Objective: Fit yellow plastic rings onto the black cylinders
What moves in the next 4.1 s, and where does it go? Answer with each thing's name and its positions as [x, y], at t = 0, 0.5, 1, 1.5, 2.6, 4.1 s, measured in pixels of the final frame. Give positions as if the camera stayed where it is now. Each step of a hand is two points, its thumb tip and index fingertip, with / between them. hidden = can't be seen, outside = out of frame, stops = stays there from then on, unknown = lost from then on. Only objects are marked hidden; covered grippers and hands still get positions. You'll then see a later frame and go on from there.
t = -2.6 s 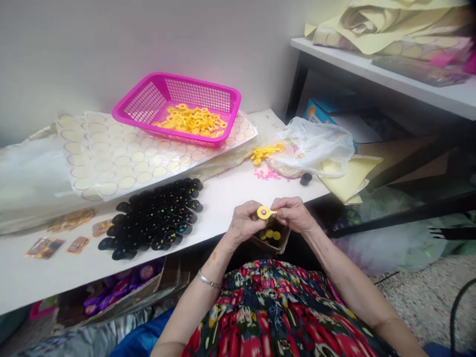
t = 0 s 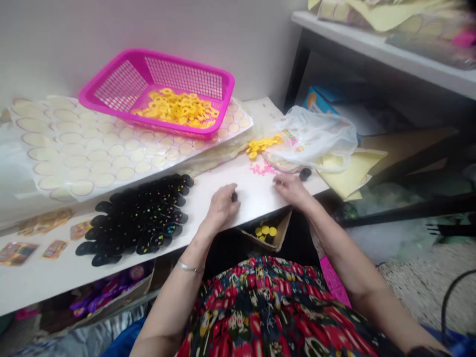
left hand: [236, 203]/[238, 190] [249, 207]/[243, 192] [249, 209]/[245, 196] [250, 208]/[246, 196] [249, 206]/[247, 203] [237, 190]/[235, 187]
right hand: [278, 189]/[273, 188] [272, 184]/[268, 185] [260, 200]/[261, 200] [259, 193]/[258, 195] [244, 199]/[242, 203] [257, 175]/[254, 179]

